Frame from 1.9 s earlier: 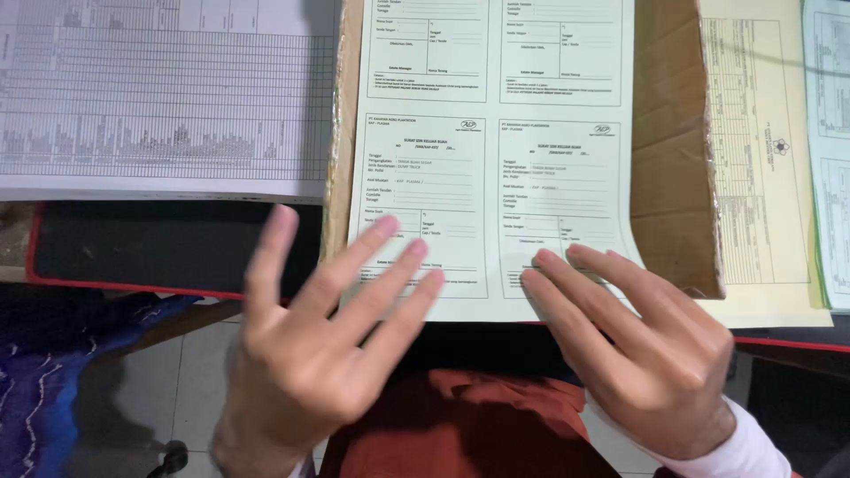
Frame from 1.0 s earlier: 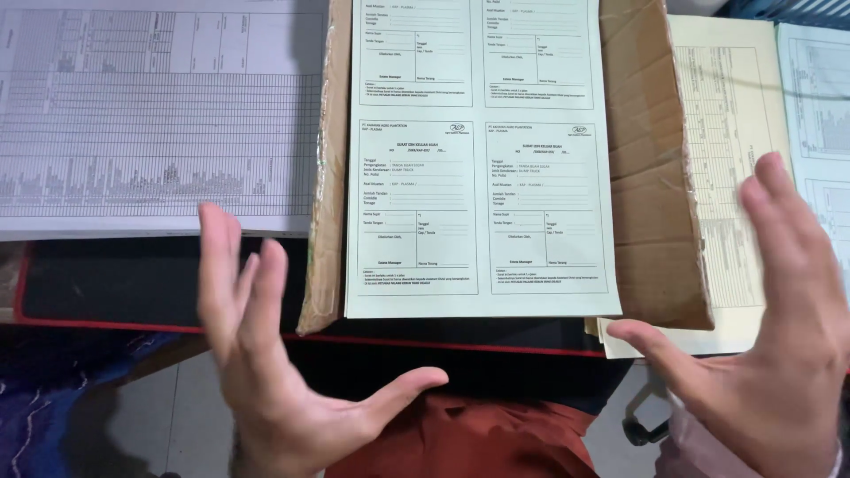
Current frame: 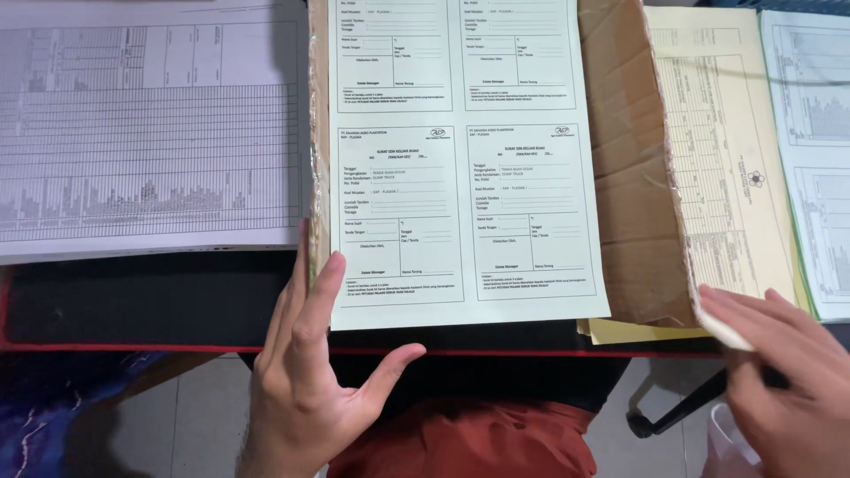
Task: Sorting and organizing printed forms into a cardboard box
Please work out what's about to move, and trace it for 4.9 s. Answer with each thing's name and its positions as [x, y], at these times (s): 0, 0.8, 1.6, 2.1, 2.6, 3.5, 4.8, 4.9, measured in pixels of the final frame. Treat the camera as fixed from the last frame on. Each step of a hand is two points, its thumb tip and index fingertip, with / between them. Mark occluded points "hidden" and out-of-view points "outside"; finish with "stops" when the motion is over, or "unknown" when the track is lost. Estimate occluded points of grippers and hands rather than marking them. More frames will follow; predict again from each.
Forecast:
yellow form with flower logo: [724, 179] [534, 168] [430, 121] stops
white checklist grid form: [139, 133] [139, 133] [139, 133] [139, 133] [139, 133] [139, 133] [64, 143] [65, 145]
left hand: [428, 339]/[334, 268] [435, 412]/[285, 276] [384, 338]/[272, 248] [418, 330]/[303, 254] [426, 337]/[311, 252] [209, 331]/[209, 251] [137, 253]/[146, 274] [146, 267]/[162, 289]
right hand: [737, 330]/[707, 299] [477, 403]/[447, 331] [603, 328]/[713, 178] [542, 359]/[661, 201] [513, 332]/[674, 210] [550, 342]/[669, 201] [582, 304]/[567, 311] [567, 295]/[554, 304]

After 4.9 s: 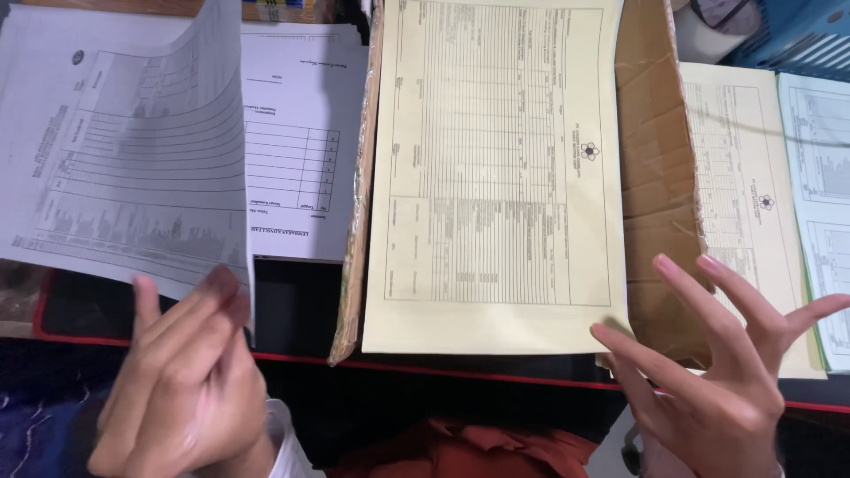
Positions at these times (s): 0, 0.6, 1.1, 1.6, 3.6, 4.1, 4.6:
white checklist grid form: [139, 159] [433, 211] [490, 274] [499, 181] stops
green two-table form: [818, 199] [818, 199] [818, 199] [818, 199] hidden [643, 202] [499, 203]
left hand: [223, 287]/[237, 309] [525, 441]/[505, 455] [414, 467]/[426, 449] [447, 436]/[337, 289] [428, 359]/[371, 286] [451, 392]/[354, 278] [453, 418]/[327, 286]
right hand: [608, 336]/[595, 343] [606, 333]/[612, 386] [670, 400]/[624, 410] [556, 395]/[607, 293] unknown

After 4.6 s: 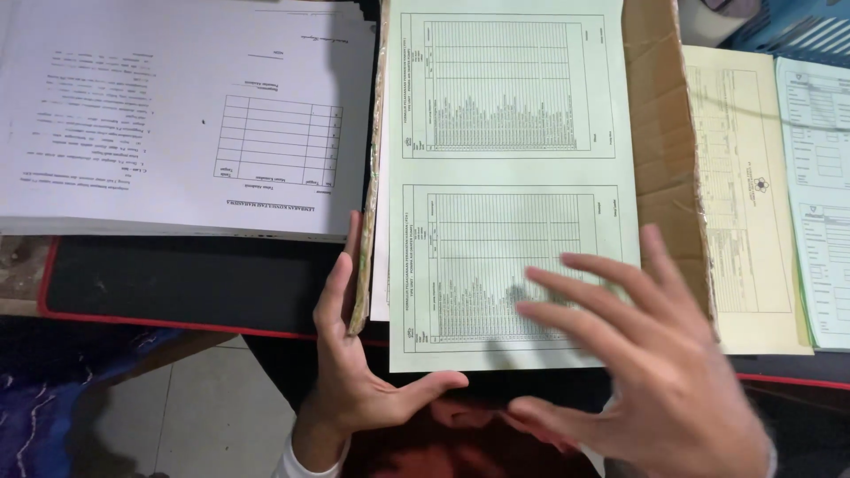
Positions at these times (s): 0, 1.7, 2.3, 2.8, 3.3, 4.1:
green two-table form: [511, 179] [513, 145] [513, 145] hidden hidden hidden
yellow form with flower logo: [744, 193] [741, 208] [531, 168] [507, 138] stops
white sheet with text and small table: [179, 117] [179, 117] [179, 117] [179, 117] [179, 117] [377, 203]
left hand: [463, 392]/[340, 258] [446, 345]/[368, 254] [455, 406]/[336, 252] [440, 327]/[353, 255] [308, 250]/[302, 181] [481, 378]/[465, 380]
right hand: [507, 408]/[516, 301] [803, 325]/[814, 330] [490, 365]/[476, 334] [574, 349]/[607, 252] [565, 329]/[597, 245] [622, 305]/[799, 284]

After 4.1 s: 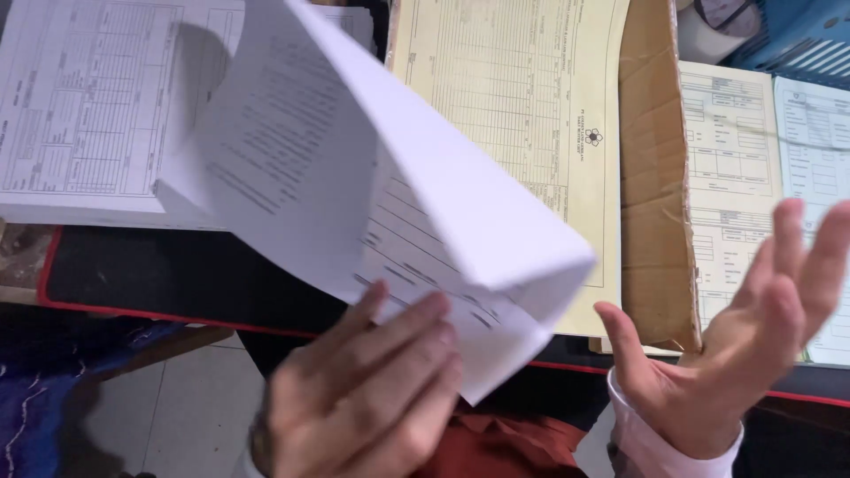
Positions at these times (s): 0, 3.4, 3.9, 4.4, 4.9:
white sheet with text and small table: [372, 199] outside stops
green docket form: [815, 166] hidden [600, 186] [507, 174] [503, 143]
left hand: [464, 370]/[448, 371] [426, 329]/[368, 233] [436, 352]/[356, 230] [418, 329]/[347, 237] [419, 321]/[357, 233]

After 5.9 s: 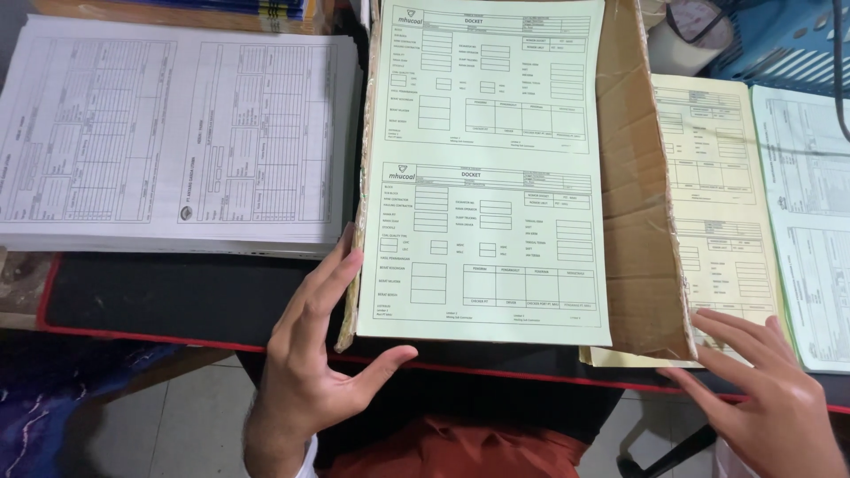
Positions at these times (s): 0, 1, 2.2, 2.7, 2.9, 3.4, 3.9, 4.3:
green docket form: [487, 162] [487, 162] [493, 164] [493, 191] [490, 195] [422, 192] [560, 67] [560, 67]
yellow docket form: [717, 219] [721, 216] hidden hidden hidden [562, 269] [465, 239] [488, 230]
left hand: [419, 348]/[355, 259] [409, 388]/[357, 260] [439, 321]/[443, 327] [440, 366]/[438, 369] [443, 366]/[433, 372] [421, 369]/[416, 370] [375, 403]/[405, 368] [395, 381]/[420, 346]
right hand: [669, 372]/[696, 371] [728, 339]/[723, 329] unknown

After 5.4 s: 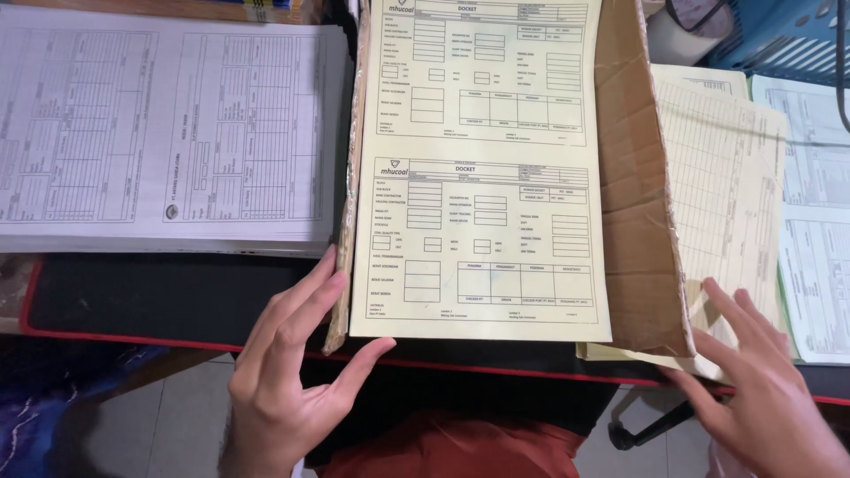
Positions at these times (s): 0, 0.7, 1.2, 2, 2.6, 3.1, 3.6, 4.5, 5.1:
yellow docket form: [481, 153] [481, 153] [481, 153] [481, 153] [481, 153] [481, 153] [481, 153] [441, 239] [383, 249]
white two-part receipt form: [162, 126] [162, 126] [112, 150] [191, 192] [392, 235] [528, 219] [528, 219] [546, 227] [557, 233]
left hand: [392, 337]/[335, 282] [264, 265]/[271, 214] [149, 261]/[150, 264] [226, 273]/[251, 285] [574, 469]/[573, 438] [513, 419]/[526, 437] [440, 352]/[443, 345] [480, 460]/[491, 454] [461, 462]/[463, 459]
right hand: [673, 373]/[683, 350] [714, 379]/[693, 352] [632, 359]/[642, 302] [534, 329]/[524, 318] [649, 392]/[750, 301] [642, 350]/[631, 363] [704, 276]/[674, 295] unknown

